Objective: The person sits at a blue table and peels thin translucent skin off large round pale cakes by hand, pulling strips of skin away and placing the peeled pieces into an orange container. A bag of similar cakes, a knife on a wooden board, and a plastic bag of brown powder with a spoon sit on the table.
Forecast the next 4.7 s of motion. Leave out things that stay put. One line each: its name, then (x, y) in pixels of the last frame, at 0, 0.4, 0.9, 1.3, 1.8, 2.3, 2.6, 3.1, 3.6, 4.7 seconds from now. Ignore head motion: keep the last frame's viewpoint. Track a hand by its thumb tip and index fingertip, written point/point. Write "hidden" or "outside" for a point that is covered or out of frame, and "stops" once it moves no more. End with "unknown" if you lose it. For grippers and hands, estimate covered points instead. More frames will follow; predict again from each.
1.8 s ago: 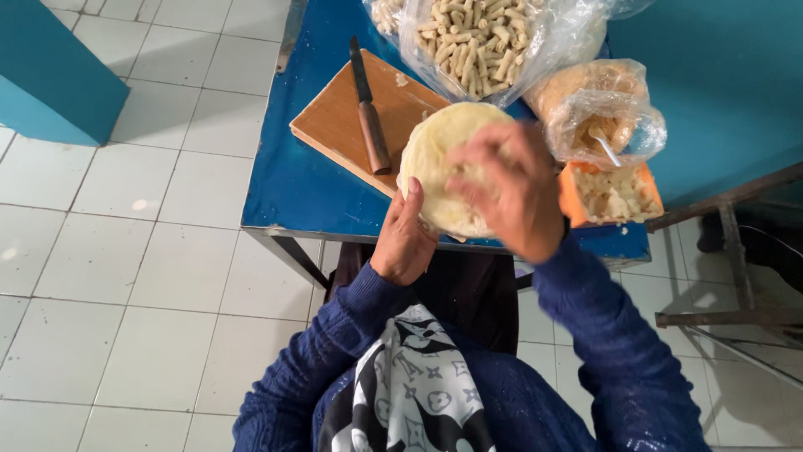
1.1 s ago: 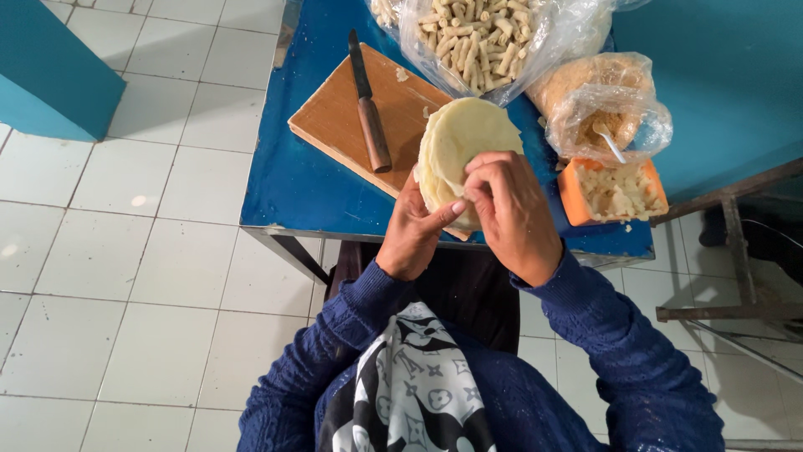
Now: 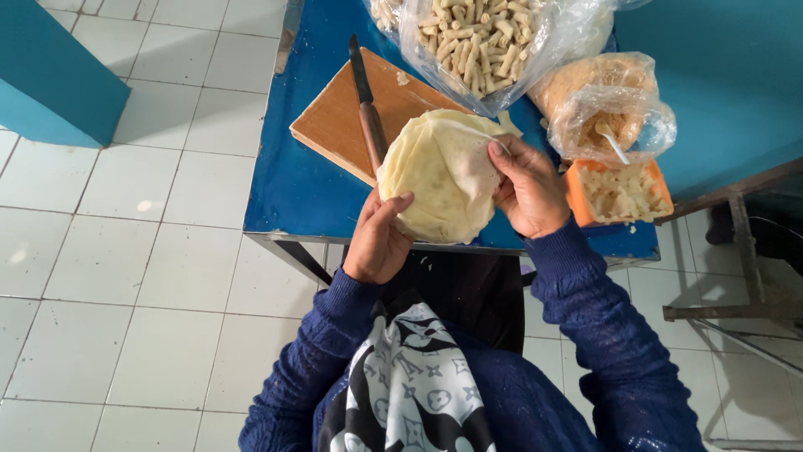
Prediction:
stack of round pale wrappers: (435, 180) (392, 193) (321, 176) (351, 164) (426, 146) (417, 155) (415, 159) (386, 169) (316, 164) (435, 159)
thin round pale wrapper: (469, 158) (503, 181) (478, 155) (479, 155) (491, 147) (491, 147) (491, 147) (491, 147) (491, 147) hidden
thin round pale wrapper: hidden hidden hidden hidden (429, 138) (441, 145) (447, 150) (467, 160) (505, 93) (500, 147)
left hand: (407, 197)/(415, 165) (344, 206)/(361, 168) (250, 199)/(280, 161) (288, 188)/(321, 153) (388, 176)/(409, 146) (388, 177)/(404, 147) (383, 180)/(390, 146) (333, 181)/(366, 153) (255, 194)/(279, 155) (383, 168)/(419, 147)
right hand: (497, 148)/(487, 151) (548, 162)/(522, 151) (482, 174)/(467, 159) (477, 199)/(463, 171) (413, 181)/(423, 164) (466, 142)/(454, 142) (452, 145)/(444, 145) (505, 161)/(482, 150) (512, 142)/(504, 128) (431, 203)/(434, 196)

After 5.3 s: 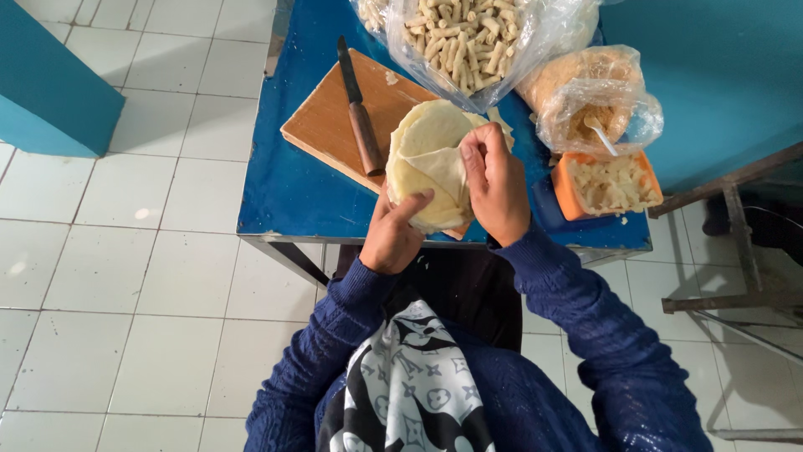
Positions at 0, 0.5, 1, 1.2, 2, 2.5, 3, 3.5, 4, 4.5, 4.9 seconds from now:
stack of round pale wrappers: (432, 166) (427, 159) (420, 174) (416, 168) (390, 171) (339, 162) (342, 156) (412, 155) (431, 164) (439, 171) (441, 174)
thin round pale wrapper: (440, 161) (431, 154) (443, 159) (444, 158) (462, 175) (563, 103) (471, 156) stops
thin round pale wrapper: hidden hidden hidden hidden hidden hidden hidden (415, 151) (436, 157) (441, 157) (443, 159)
left hand: (424, 190)/(423, 152) (408, 174)/(405, 142) (410, 173)/(410, 136) (414, 175)/(409, 134) (348, 167)/(368, 145) (286, 175)/(312, 144) (289, 174)/(317, 141) (351, 157)/(403, 137) (439, 208)/(436, 151) (428, 177)/(437, 154) (432, 187)/(437, 161)
right hand: (462, 144)/(465, 145) (405, 209)/(425, 154) (463, 148)/(452, 149) (440, 167)/(441, 152) (499, 175)/(482, 163) (567, 101)/(559, 85) (476, 198)/(457, 174) (432, 197)/(434, 186) (448, 177)/(451, 177) (453, 164)/(450, 161) (453, 175)/(453, 172)

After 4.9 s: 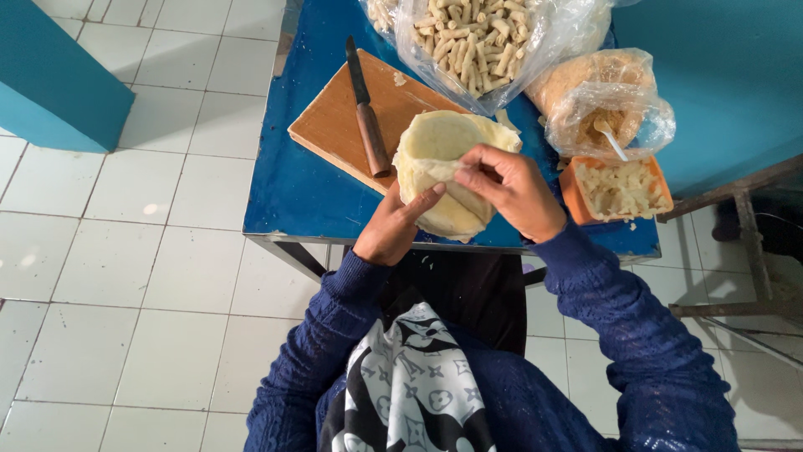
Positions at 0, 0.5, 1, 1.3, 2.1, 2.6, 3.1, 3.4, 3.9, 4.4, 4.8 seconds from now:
stack of round pale wrappers: (445, 175) (431, 182) (329, 191) (308, 197) stops
thin round pale wrapper: (448, 159) (465, 159) (529, 105) (515, 132) (453, 170) (459, 181) (452, 192) (450, 189) (444, 187) (446, 192) (449, 198)
left hand: (436, 187)/(442, 161) (415, 194)/(420, 162) (302, 215)/(302, 179) (290, 210)/(262, 182) (438, 163)/(448, 167) (446, 179)/(450, 179) (464, 201)/(461, 203) (467, 204)/(464, 206) (464, 205)/(463, 204) (463, 200)/(454, 206) (456, 202)/(447, 211)
right hand: (457, 176)/(458, 173) (502, 146)/(487, 140) (562, 97)/(536, 86) (561, 108)/(535, 99) (491, 164)/(483, 149) (487, 188)/(490, 178) (473, 198)/(478, 184) (476, 193)/(479, 187) (476, 198)/(483, 192) (474, 203)/(474, 201) (454, 216)/(466, 195)

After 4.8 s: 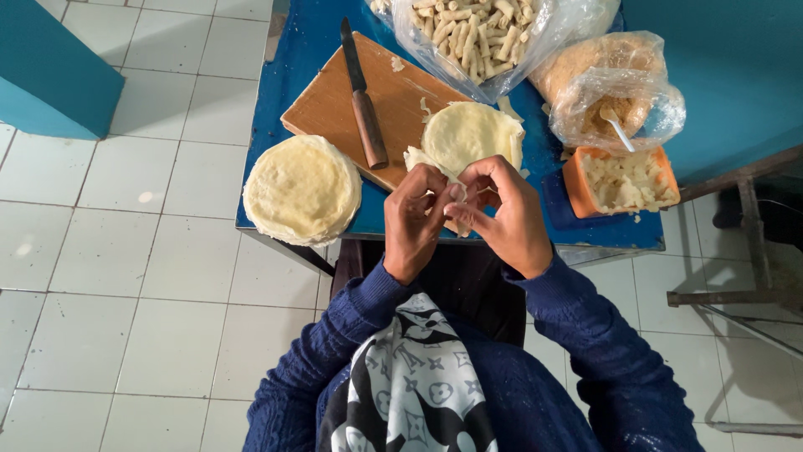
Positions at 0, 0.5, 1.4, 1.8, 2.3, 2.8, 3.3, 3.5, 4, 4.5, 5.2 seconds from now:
thin round pale wrapper: (448, 186) (452, 194) (441, 195) (431, 190) (436, 192) (426, 205) (439, 218) (457, 211) (567, 189) (477, 142) (470, 104)
thin round pale wrapper: hidden hidden hidden hidden (419, 191) (412, 205) (419, 217) (406, 214) (304, 191) (296, 168) (474, 168)
left hand: (455, 190)/(446, 200) (435, 183)/(422, 179) (428, 187)/(414, 185) (433, 192)/(407, 170) (403, 169)/(402, 166) (391, 188)/(392, 188) (421, 191)/(407, 192) (396, 182)/(396, 191) (264, 158)/(278, 149) (250, 152)/(263, 147) (471, 126)/(471, 121)
right hand: (453, 205)/(466, 182) (473, 172)/(483, 170) (435, 186)/(445, 160) (448, 175)/(443, 170) (476, 180)/(459, 169) (453, 174)/(445, 172) (473, 184)/(453, 187) (497, 185)/(475, 181) (608, 184)/(588, 163) (479, 175)/(465, 148) (510, 145)/(504, 126)

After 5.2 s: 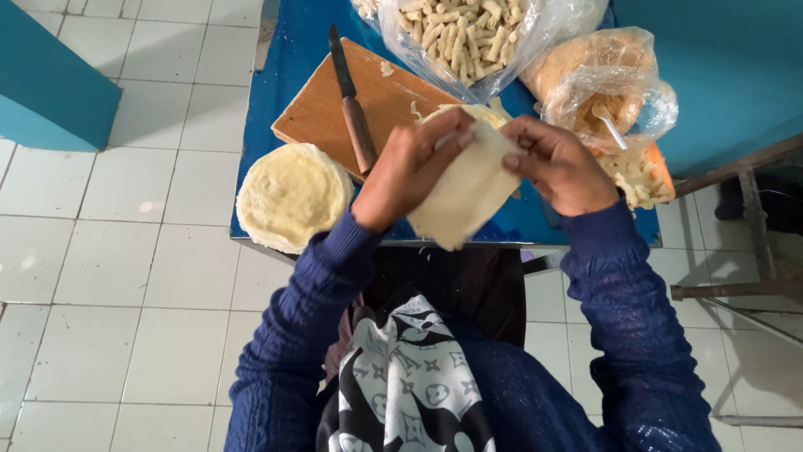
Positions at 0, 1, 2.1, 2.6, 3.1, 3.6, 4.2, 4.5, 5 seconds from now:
stack of round pale wrappers: (294, 197) (294, 197) (350, 160) (413, 158) (411, 162) (403, 160) (375, 177) (337, 155) (333, 144)
thin round pale wrapper: (464, 183) (465, 151) (493, 173) (493, 173) (493, 173) (493, 173) (493, 173) (493, 173) hidden
thin round pale wrapper: hidden hidden hidden (420, 165) (427, 157) (434, 158) (521, 157) (524, 76) (471, 156)
left hand: (461, 140)/(461, 135) (304, 155)/(276, 128) (291, 165)/(291, 151) (358, 140)/(403, 115) (402, 183)/(402, 143) (382, 168)/(394, 140) (324, 172)/(347, 150) (280, 173)/(312, 143) (270, 165)/(309, 131)
right hand: (502, 156)/(496, 137) (457, 163)/(460, 119) (355, 239)/(351, 216) (415, 211)/(416, 199) (458, 139)/(454, 138) (446, 149)/(443, 149) (560, 132)/(537, 124) (533, 115)/(534, 106) (484, 185)/(468, 170)

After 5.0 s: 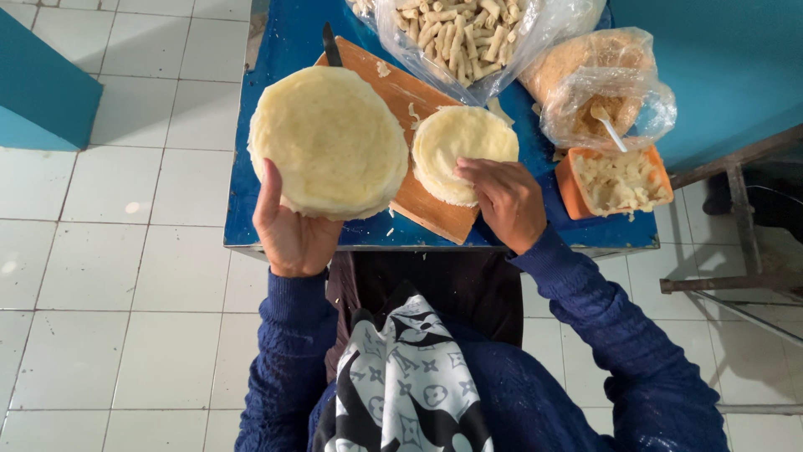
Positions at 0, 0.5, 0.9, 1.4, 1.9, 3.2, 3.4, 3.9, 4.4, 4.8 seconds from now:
stack of round pale wrappers: (327, 142) (400, 143) (413, 152) (414, 151) (413, 146) (401, 172) (390, 171) (338, 160) (334, 156) (396, 137)
thin round pale wrapper: (465, 153) (482, 156) (482, 156) (482, 156) (482, 156) (482, 156) (482, 156) (482, 156) hidden hidden
thin round pale wrapper: hidden hidden (413, 148) (414, 142) (417, 134) (458, 159) (463, 163) (585, 98) (480, 166) (479, 177)
left hand: (264, 164)/(302, 129) (324, 144)/(379, 116) (353, 150)/(401, 125) (411, 187)/(415, 144) (406, 185)/(411, 144) (369, 195)/(382, 160) (351, 194)/(365, 157) (300, 204)/(304, 158) (262, 189)/(303, 145) (332, 165)/(370, 128)
right hand: (477, 181)/(461, 167) (444, 208)/(439, 188) (414, 198)/(421, 191) (430, 172)/(437, 171) (408, 177)/(423, 168) (484, 147)/(464, 131) (508, 158)/(480, 143) (582, 119)/(570, 99) (483, 207)/(465, 175) (476, 177)/(473, 146)

